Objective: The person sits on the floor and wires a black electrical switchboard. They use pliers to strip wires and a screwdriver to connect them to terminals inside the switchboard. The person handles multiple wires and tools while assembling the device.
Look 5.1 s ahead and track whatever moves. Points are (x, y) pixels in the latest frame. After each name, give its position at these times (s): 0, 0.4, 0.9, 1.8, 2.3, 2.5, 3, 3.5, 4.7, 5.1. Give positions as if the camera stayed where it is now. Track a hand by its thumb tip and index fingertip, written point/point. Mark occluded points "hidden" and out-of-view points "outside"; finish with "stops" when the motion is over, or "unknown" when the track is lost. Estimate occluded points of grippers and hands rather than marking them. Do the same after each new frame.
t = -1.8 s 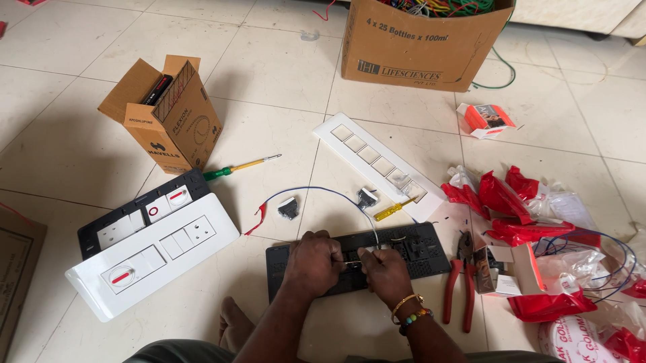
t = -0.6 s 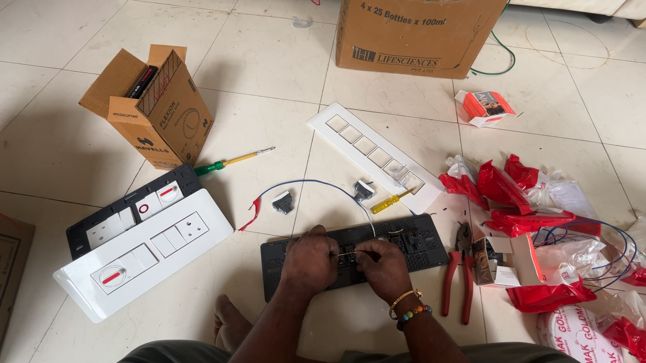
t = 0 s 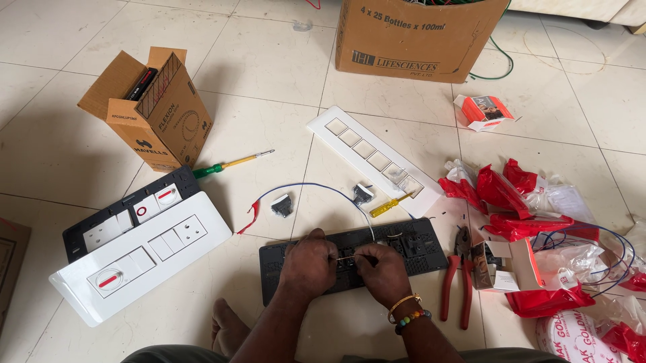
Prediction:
left hand: (330, 264)/(332, 265) (331, 264)/(333, 265) (338, 265)/(342, 256) (346, 254)/(351, 254) (348, 260)/(351, 258) (346, 256)/(351, 254) (335, 255)/(339, 254) (329, 262)/(336, 256) stops
right hand: (356, 258)/(356, 256) (355, 258)/(355, 256) (357, 258)/(357, 257) (364, 252)/(359, 255) (358, 255)/(359, 258) (360, 250)/(359, 252) (365, 246)/(365, 249) (364, 252)/(366, 254) (367, 249)/(361, 251) (361, 255)/(360, 255)

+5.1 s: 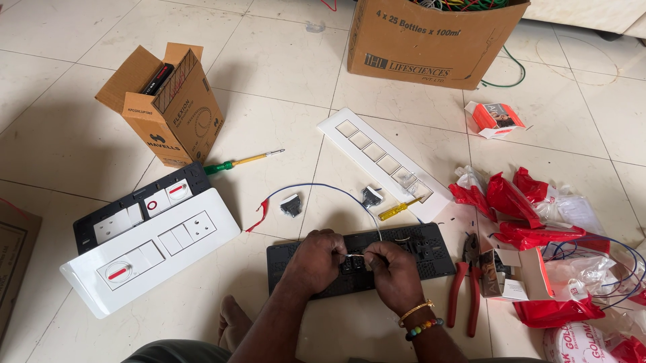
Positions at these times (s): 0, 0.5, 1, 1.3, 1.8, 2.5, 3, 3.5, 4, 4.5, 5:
black switchboard panel: (360, 261) (359, 262) (354, 266) (354, 278) (360, 289) (355, 265) (344, 246) (341, 251) (340, 254) (343, 263) (345, 265)
small yellow screwdriver: (400, 208) (400, 208) (388, 216) (386, 228) (398, 230) (484, 229) (425, 234) (418, 235) (413, 236) (409, 240) (408, 242)
short white wire: (356, 255) (355, 255) (352, 283) (349, 300) (357, 308) (386, 278) (402, 270) (395, 268) (394, 266) (389, 270) (388, 271)
left hand: (336, 259)/(340, 258) (335, 259)/(339, 258) (355, 273)/(346, 248) (352, 296)/(340, 251) (368, 306)/(350, 263) (361, 275)/(352, 252) (367, 274)/(357, 259) (363, 271)/(352, 257) (363, 269)/(350, 260) (361, 270)/(347, 261) (360, 269)/(349, 251)
right hand: (368, 257)/(367, 257) (370, 255)/(367, 258) (396, 231)/(386, 215) (394, 234)/(383, 223) (409, 238)/(399, 226) (479, 229)/(500, 199) (422, 235)/(441, 202) (414, 234)/(432, 204) (419, 234)/(422, 202) (409, 234)/(409, 206) (412, 235)/(412, 206)

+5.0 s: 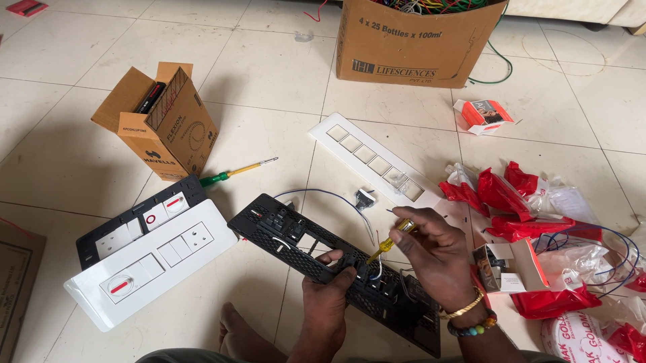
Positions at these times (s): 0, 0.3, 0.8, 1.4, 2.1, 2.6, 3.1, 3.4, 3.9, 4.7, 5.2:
left hand: (352, 271)/(340, 255) (352, 272)/(341, 256) (352, 272)/(341, 256) (350, 272)/(339, 256) (351, 271)/(340, 256) (352, 271)/(340, 256) (351, 271)/(340, 256) (351, 271)/(340, 255) (356, 275)/(348, 258) (358, 278)/(350, 262) (361, 278)/(352, 263)

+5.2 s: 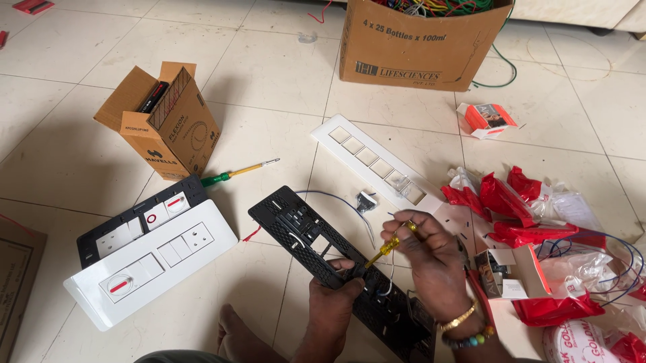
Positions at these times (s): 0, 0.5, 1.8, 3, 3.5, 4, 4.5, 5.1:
black switchboard panel: (343, 276) (345, 275) (341, 272) (344, 273) (342, 274) (340, 273) (330, 265) (328, 260)
small yellow screwdriver: (390, 245) (389, 250) (386, 244) (389, 245) (388, 246) (386, 247) (408, 268) (403, 259)
short white wire: (390, 285) (392, 288) (387, 282) (390, 283) (388, 284) (386, 283) (375, 273) (381, 278)
left hand: (362, 281)/(353, 265) (364, 282)/(357, 266) (360, 279)/(343, 267) (362, 280)/(351, 265) (360, 280)/(348, 265) (358, 280)/(346, 265) (347, 271)/(337, 256) (347, 270)/(335, 255)
right hand: (403, 230)/(395, 218) (397, 224)/(389, 228) (395, 238)/(395, 211) (397, 240)/(398, 211) (394, 238)/(396, 213) (392, 239)/(392, 214) (394, 262)/(390, 263) (383, 261)/(381, 252)

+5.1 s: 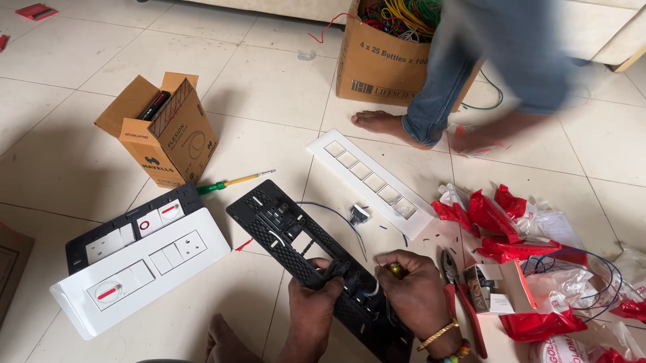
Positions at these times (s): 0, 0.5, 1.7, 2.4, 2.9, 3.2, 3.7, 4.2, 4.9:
black switchboard panel: (323, 270) (305, 259) (306, 249) (321, 257) (334, 259) (333, 258) (335, 266) stops
small yellow screwdriver: (396, 270) (382, 278) (381, 280) (379, 287) (378, 289) (381, 288) (388, 279) (377, 285) (379, 296)
short white wire: (374, 288) (362, 283) (356, 278) (358, 289) (364, 293) (363, 293) (363, 288) (357, 288) (358, 300)
left hand: (342, 280)/(330, 265) (332, 272)/(320, 258) (336, 271)/(322, 261) (345, 280)/(341, 264) (351, 285)/(346, 266) (353, 285)/(351, 268) (359, 300)/(340, 260) (353, 293)/(334, 266) (354, 291)/(335, 260)
right hand: (377, 271)/(375, 263) (368, 276)/(370, 271) (369, 284)/(363, 283) (366, 293)/(364, 290) (372, 291)/(377, 295) (370, 292)/(374, 294) (368, 285)/(373, 285) (356, 290)/(361, 284) (362, 302)/(362, 292)

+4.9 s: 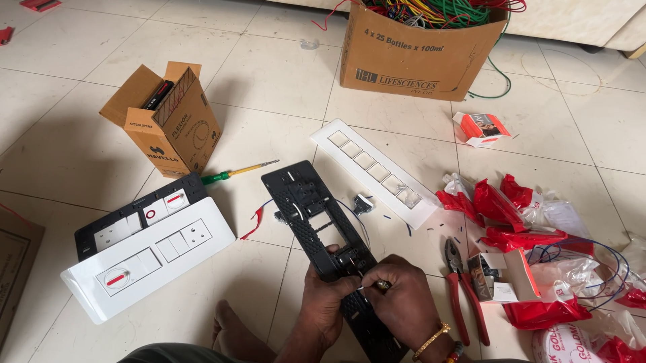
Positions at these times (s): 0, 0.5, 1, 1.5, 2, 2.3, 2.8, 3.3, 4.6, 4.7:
black switchboard panel: (336, 258) (349, 263) (349, 267) (349, 264) (346, 263) (342, 261) stops
small yellow screwdriver: (383, 285) (407, 262) (401, 252) (403, 250) (395, 246) (390, 247) (392, 251) (385, 247) stops
short white wire: (361, 288) (367, 279) (366, 280) (367, 280) (363, 279) (359, 278) stops
left hand: (358, 280)/(339, 249) (370, 293)/(350, 246) (368, 292)/(352, 251) (368, 294)/(354, 251) (364, 294)/(350, 251) (360, 291)/(347, 250) stops
right hand: (365, 291)/(366, 281) (402, 277)/(387, 253) (408, 250)/(409, 223) (407, 243)/(417, 216) (414, 237)/(409, 211) (409, 240)/(404, 216) (403, 240)/(406, 214) (395, 242)/(395, 213) (392, 244)/(392, 217) (397, 242)/(393, 213)

